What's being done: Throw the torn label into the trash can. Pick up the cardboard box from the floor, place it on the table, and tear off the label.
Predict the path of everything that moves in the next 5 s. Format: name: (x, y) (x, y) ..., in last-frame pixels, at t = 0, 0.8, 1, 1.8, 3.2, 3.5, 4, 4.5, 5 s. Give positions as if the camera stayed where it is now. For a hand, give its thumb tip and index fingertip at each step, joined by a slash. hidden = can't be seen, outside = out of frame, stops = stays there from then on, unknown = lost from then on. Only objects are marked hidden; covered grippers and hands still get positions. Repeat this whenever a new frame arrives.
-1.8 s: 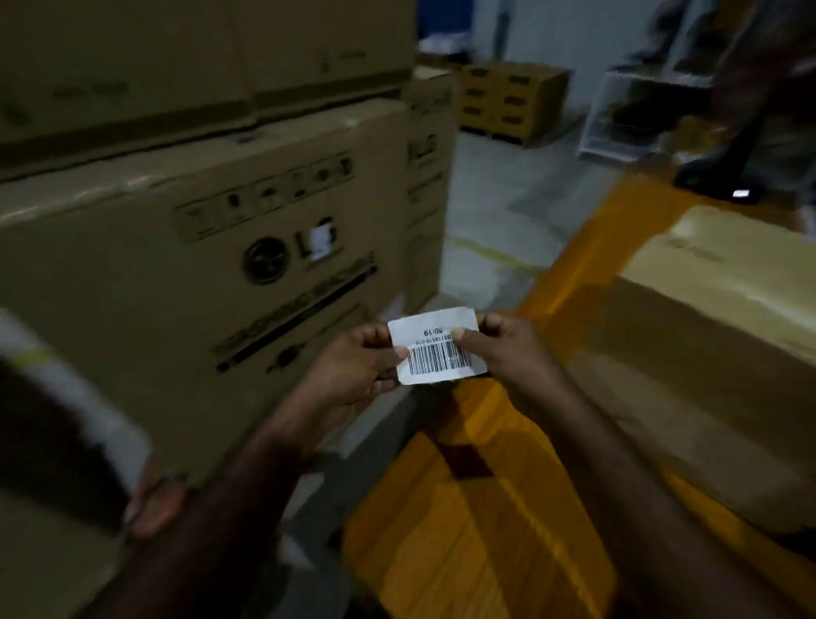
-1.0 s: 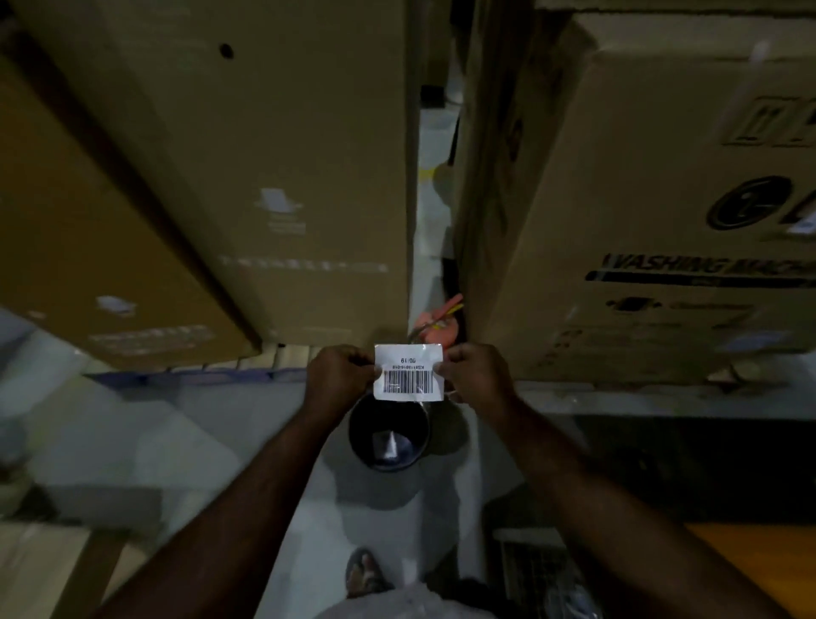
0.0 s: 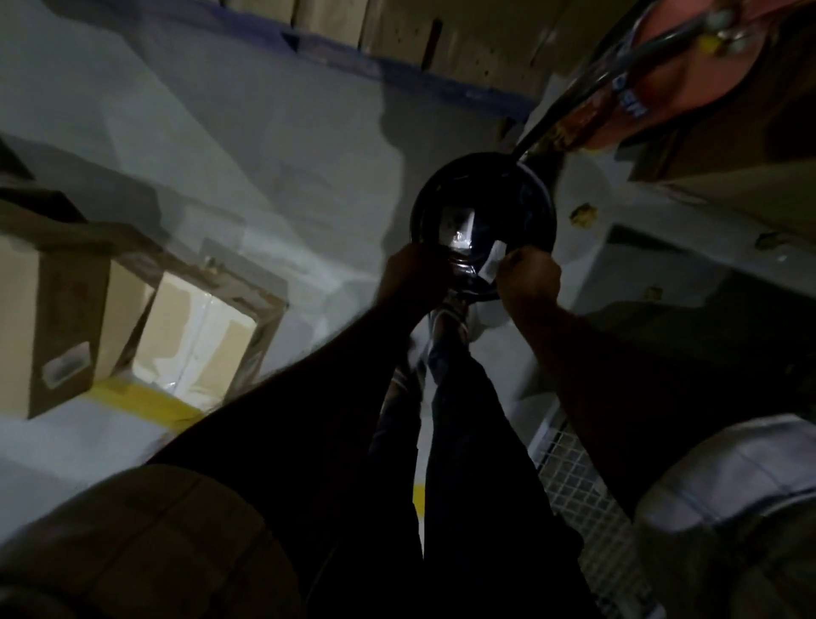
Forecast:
small PICO cardboard box: (204, 342) (204, 342) (204, 342) (168, 360) hidden hidden hidden hidden hidden
left hand: (445, 262)/(440, 266) (72, 376)/(104, 387) (15, 431)/(46, 439) (143, 417)/(134, 413) unknown
right hand: (517, 257)/(516, 264) (98, 339)/(114, 351) (56, 370)/(73, 377) (175, 337)/(179, 317) unknown

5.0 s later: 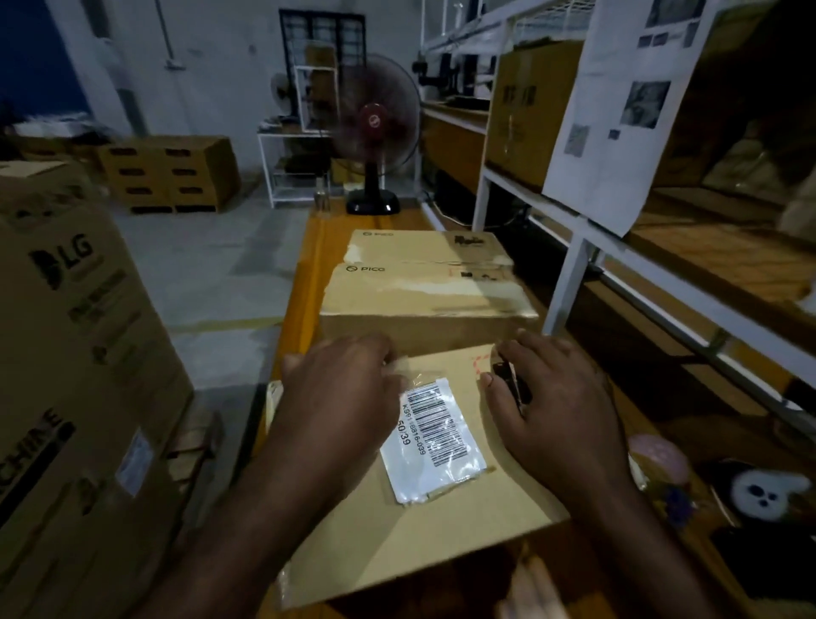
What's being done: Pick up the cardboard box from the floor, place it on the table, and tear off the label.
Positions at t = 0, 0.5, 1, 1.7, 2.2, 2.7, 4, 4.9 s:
small PICO cardboard box: (427, 472) (437, 445) stops
taped white barcode label (50-39): (430, 439) (423, 421) (410, 388) (406, 384) (407, 379) (406, 377) (412, 375) (400, 348)
left hand: (401, 359)/(396, 356) (395, 360)/(398, 364) (396, 355)/(410, 325) (387, 344)/(393, 344) (392, 359)/(388, 352) (392, 353)/(396, 332) (410, 396)/(407, 360) (394, 367)/(400, 350)
right hand: (491, 377)/(498, 352) (410, 375)/(402, 340) (402, 351)/(393, 349) (397, 356)/(393, 346) (405, 356)/(396, 335) (407, 366)/(406, 360) (422, 386)/(402, 362) (423, 375)/(417, 364)

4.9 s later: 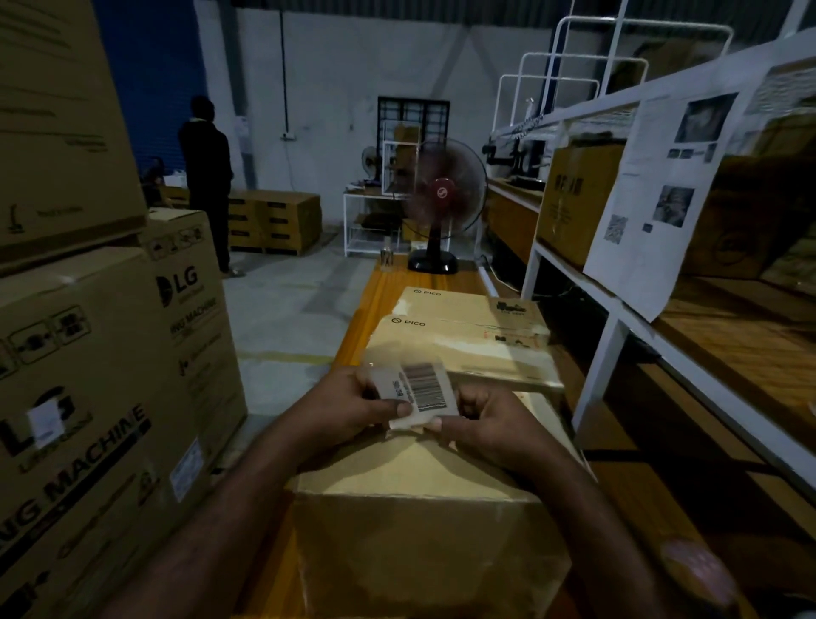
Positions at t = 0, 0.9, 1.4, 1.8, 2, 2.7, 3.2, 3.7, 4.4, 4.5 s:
taped white barcode label (50-39): (414, 393) (360, 339) (364, 340) (360, 340) (366, 339) (370, 341) (371, 340) (389, 340) (428, 343) (420, 344)
left hand: (406, 409)/(414, 395) (366, 355)/(369, 347) (368, 359)/(370, 349) (369, 356)/(370, 350) (375, 357)/(375, 352) (375, 356)/(377, 348) (377, 354)/(378, 345) (394, 352)/(398, 344) (430, 362)/(429, 370) (419, 364)/(422, 371)
right hand: (433, 422)/(430, 411) (392, 457)/(400, 458) (371, 455)/(383, 450) (344, 454)/(388, 400) (394, 480)/(405, 428) (380, 455)/(413, 412) (385, 495)/(419, 447) (374, 493)/(417, 438) (414, 432)/(445, 402) (421, 426)/(444, 391)

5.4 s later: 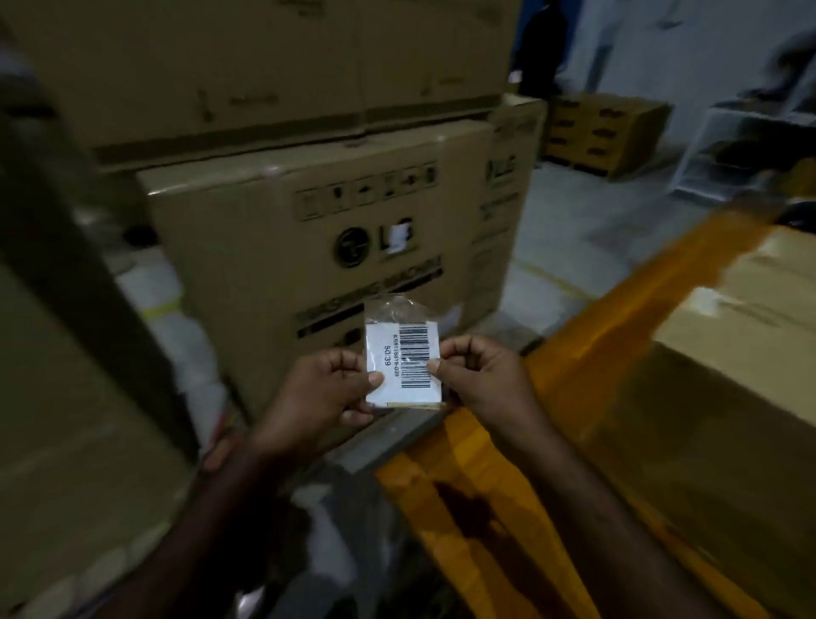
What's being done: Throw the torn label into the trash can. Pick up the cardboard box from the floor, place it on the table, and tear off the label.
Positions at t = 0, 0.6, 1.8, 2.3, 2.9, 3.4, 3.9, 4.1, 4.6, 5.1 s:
taped white barcode label (50-39): (403, 364) (109, 541) (202, 597) outside hidden hidden hidden hidden hidden hidden
left hand: (379, 380)/(376, 381) (61, 576)/(65, 562) outside outside outside unknown
right hand: (431, 365)/(434, 364) (132, 523)/(129, 521) (222, 595)/(224, 602) outside outside outside outside unknown

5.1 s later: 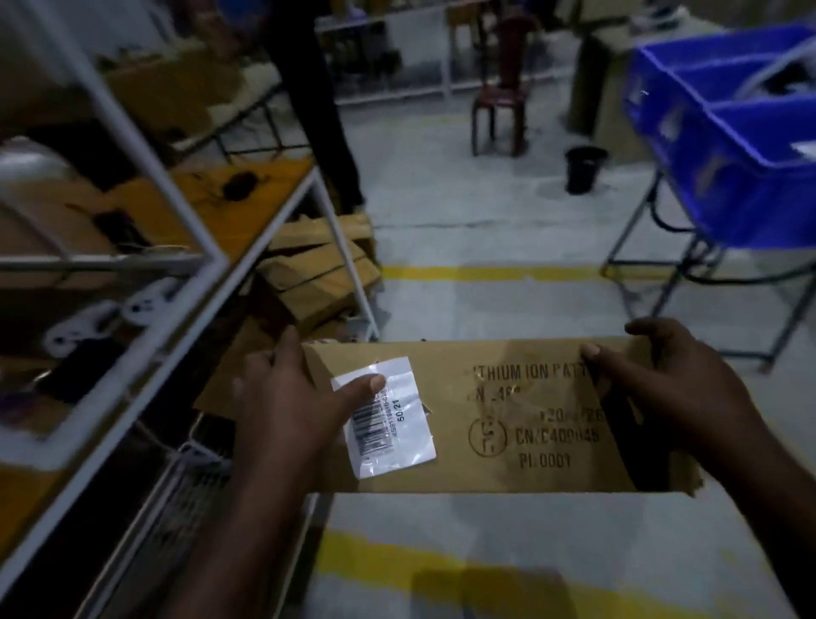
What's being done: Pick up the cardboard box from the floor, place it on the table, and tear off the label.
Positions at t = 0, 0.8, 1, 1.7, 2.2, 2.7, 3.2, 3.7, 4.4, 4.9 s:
lithium ion batteries cardboard box: (497, 415) (110, 423) outside outside outside stops
white barcode label (50-21): (384, 417) outside outside hidden hidden hidden hidden outside outside outside
left hand: (381, 377)/(301, 333) outside unknown
right hand: (585, 346)/(621, 324) (51, 280)/(118, 221) outside outside unknown

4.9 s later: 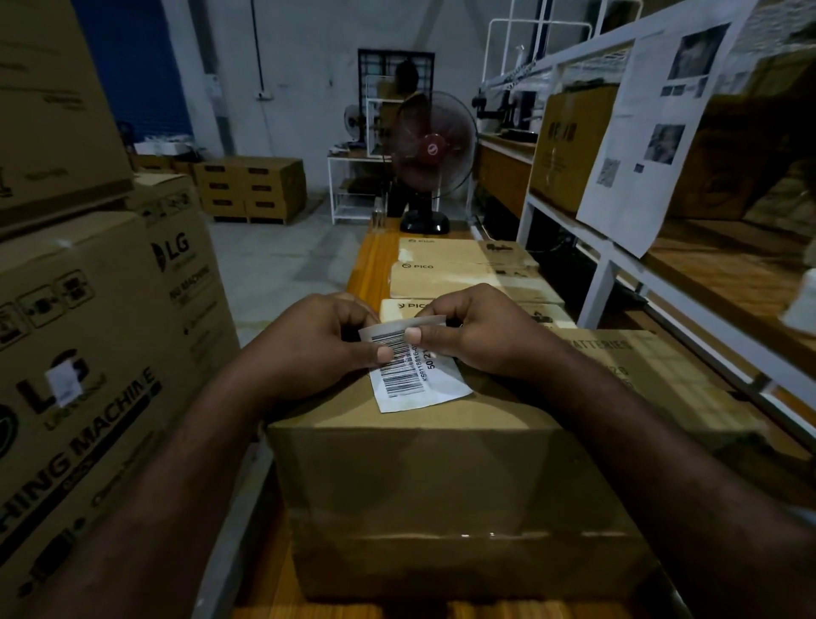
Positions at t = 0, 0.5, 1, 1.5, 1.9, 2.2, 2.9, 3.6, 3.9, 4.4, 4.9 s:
white barcode label (50-21): (414, 365) (414, 366) (415, 360) (415, 355) (416, 350) (418, 353) (424, 354) (431, 305) (428, 293) (393, 276) (385, 277)
left hand: (393, 346)/(389, 345) (388, 350)/(393, 341) (405, 378)/(401, 343) (397, 368)/(406, 356) (395, 366)/(405, 350) (396, 368)/(403, 351) (399, 369)/(408, 348) (394, 330)/(409, 309) (387, 320)/(397, 329) (364, 297)/(365, 318) (361, 294)/(363, 313)
right hand: (403, 333)/(407, 340) (410, 363)/(415, 353) (413, 358)/(404, 342) (423, 373)/(405, 331) (433, 373)/(404, 324) (413, 382)/(401, 357) (422, 384)/(405, 344) (431, 326)/(415, 301) (430, 315)/(417, 302) (323, 400)/(366, 366) (329, 420)/(377, 389)

